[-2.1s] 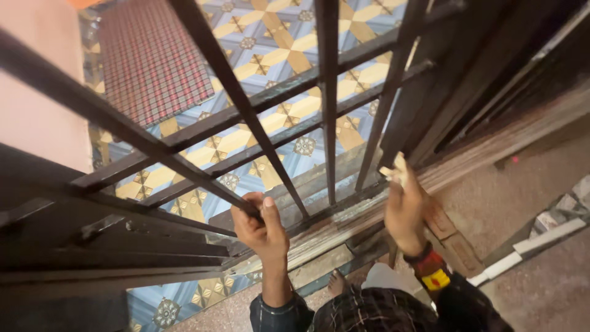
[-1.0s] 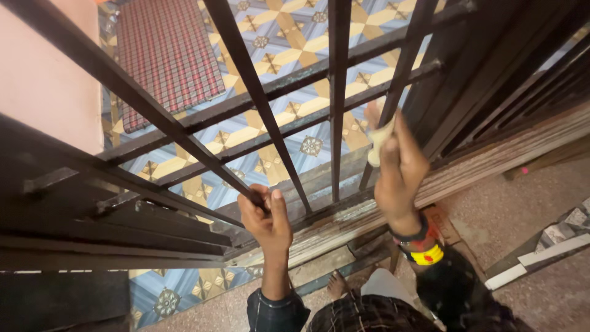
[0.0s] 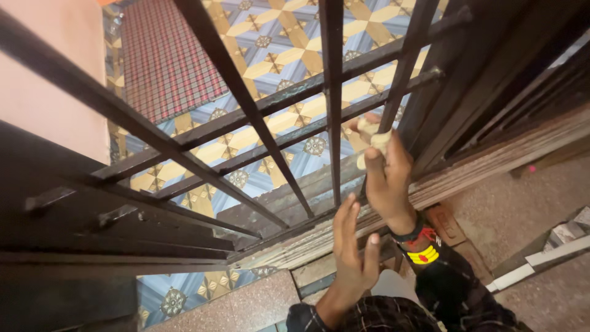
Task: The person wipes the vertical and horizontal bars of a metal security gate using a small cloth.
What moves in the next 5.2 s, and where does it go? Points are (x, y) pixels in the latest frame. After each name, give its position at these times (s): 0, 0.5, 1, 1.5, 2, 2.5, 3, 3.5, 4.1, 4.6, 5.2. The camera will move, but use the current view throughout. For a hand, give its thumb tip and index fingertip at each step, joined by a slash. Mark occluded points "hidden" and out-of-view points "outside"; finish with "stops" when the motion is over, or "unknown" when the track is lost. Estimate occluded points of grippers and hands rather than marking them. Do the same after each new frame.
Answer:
small cream cloth: (373, 140) (381, 156) (387, 139) (391, 143) (371, 178) (390, 148) (381, 173) (390, 140) (393, 124) (379, 166) (398, 122)
left hand: (372, 236)/(354, 205) (399, 181)/(369, 148) (419, 137)/(398, 128) (426, 158)/(401, 136) (381, 176)/(380, 169) (383, 150)/(369, 124) (380, 168)/(379, 157) (382, 142)/(383, 131) (400, 123)/(392, 121) (386, 160)/(383, 158) (393, 136)/(373, 112)
right hand: (369, 147)/(369, 119) (396, 178)/(388, 146) (401, 151)/(387, 136) (408, 147)/(389, 150) (422, 151)/(392, 154) (418, 152)/(389, 152) (415, 153)/(391, 154) (413, 155)/(388, 145) (406, 156)/(383, 146) (413, 153)/(390, 153) (407, 155)/(385, 156)

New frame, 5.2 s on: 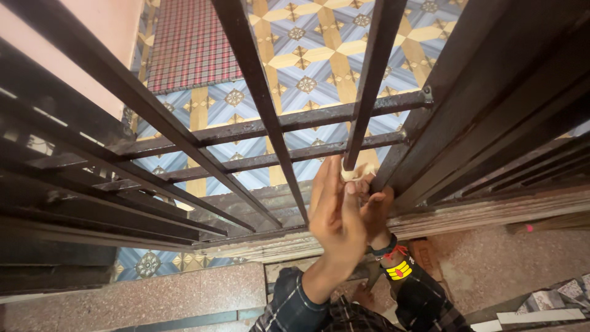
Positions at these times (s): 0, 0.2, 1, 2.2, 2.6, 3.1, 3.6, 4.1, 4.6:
small cream cloth: (355, 172) (350, 171) (351, 174) (346, 189) (344, 191) (340, 211) (348, 183) (344, 195) (339, 209)
left hand: (348, 184)/(333, 156) (355, 173)/(347, 141) (359, 175)/(339, 148) (358, 175)/(355, 179) (358, 176)/(354, 185) (347, 199)/(344, 207) (362, 165)/(357, 177) (358, 177)/(352, 189) (349, 194)/(344, 203)
right hand: (377, 196)/(361, 189) (376, 196)/(362, 182) (375, 198)/(359, 172) (377, 197)/(360, 185) (379, 200)/(362, 182) (383, 199)/(364, 191) (378, 196)/(358, 180) (380, 199)/(362, 190) (384, 198)/(364, 189)

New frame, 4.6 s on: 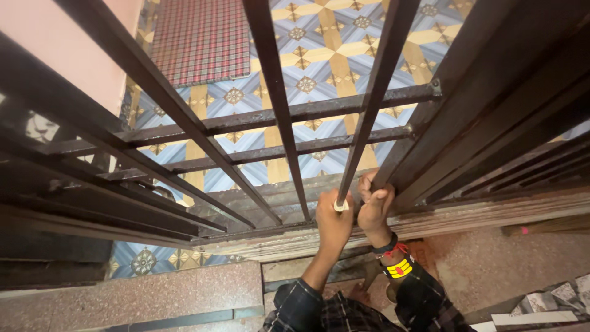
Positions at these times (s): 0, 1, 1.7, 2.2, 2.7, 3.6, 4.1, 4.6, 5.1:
small cream cloth: (340, 206) (345, 192) (336, 200) (340, 196) (356, 173) (352, 177) (339, 204) (339, 205) (358, 172)
left hand: (350, 191)/(345, 199) (362, 175)/(350, 184) (351, 195)/(351, 194) (353, 190)/(353, 185) (378, 162)/(369, 174) (366, 172)/(362, 173) (352, 196)/(339, 200) (352, 199)/(348, 198) (372, 172)/(369, 157)
right hand: (386, 194)/(365, 186) (379, 194)/(366, 182) (382, 196)/(368, 180) (380, 193)/(364, 174) (363, 183)/(369, 163) (381, 193)/(368, 171) (382, 196)/(362, 183) (383, 197)/(364, 187) (379, 191)/(366, 164)

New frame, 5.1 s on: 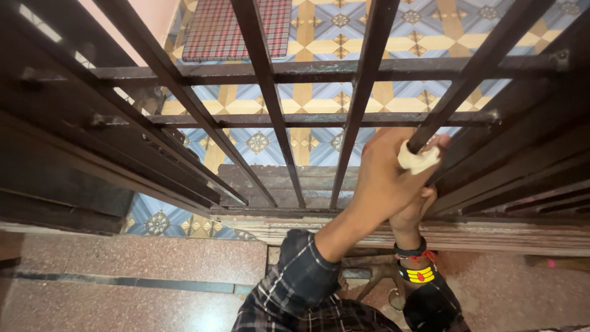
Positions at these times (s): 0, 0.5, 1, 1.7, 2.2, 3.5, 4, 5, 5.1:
small cream cloth: (418, 159) (372, 200) (398, 171) (402, 163) (374, 201) (331, 177) (330, 190) (329, 189) (336, 177)
left hand: (434, 161)/(435, 143) (387, 192)/(382, 192) (424, 159)/(411, 166) (431, 153)/(417, 159) (392, 192)/(376, 188) (376, 159)/(357, 175) (355, 179)/(347, 188) (362, 174)/(338, 173) (371, 167)/(337, 153)
right hand: (426, 187)/(413, 157) (432, 194)/(407, 181) (430, 192)/(410, 162) (428, 190)/(417, 150) (434, 194)/(408, 180) stops

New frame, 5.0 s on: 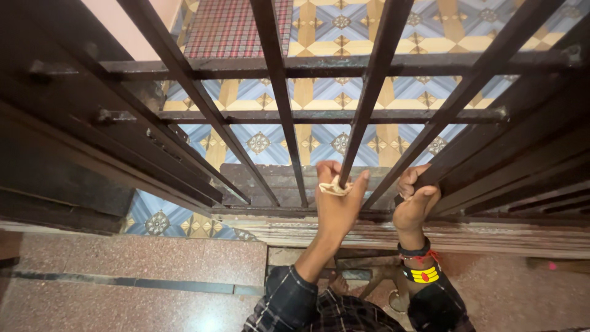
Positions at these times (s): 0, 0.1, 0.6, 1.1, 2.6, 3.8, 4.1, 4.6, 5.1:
small cream cloth: (334, 187) (341, 176) (334, 196) (342, 159) (357, 162) (341, 184) (348, 150) (346, 146) (355, 152)
left hand: (366, 172)/(342, 171) (376, 165)/(342, 151) (358, 183)/(347, 195) (381, 144)/(361, 163) (373, 153)/(364, 149) (357, 181)/(357, 172) (360, 148)/(368, 151) (353, 143)/(352, 141) (396, 148)/(391, 159)

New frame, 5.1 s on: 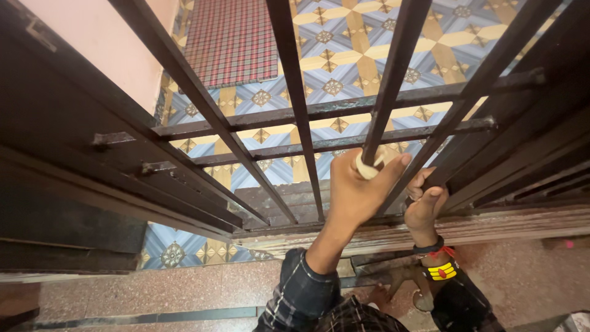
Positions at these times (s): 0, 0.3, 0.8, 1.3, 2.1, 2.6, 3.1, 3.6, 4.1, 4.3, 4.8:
small cream cloth: (366, 168) (357, 198) (361, 178) (357, 177) (362, 177) (355, 206) (360, 183) (355, 188) (354, 199) (354, 190) (356, 191)
left hand: (402, 161)/(399, 170) (378, 192)/(372, 204) (393, 164)/(378, 181) (390, 186)/(366, 173) (399, 185)/(371, 171) (375, 198)/(364, 204) (392, 173)/(373, 184) (368, 205)/(363, 179) (362, 203)/(360, 195) (367, 189)/(363, 182) (367, 185)/(364, 188)

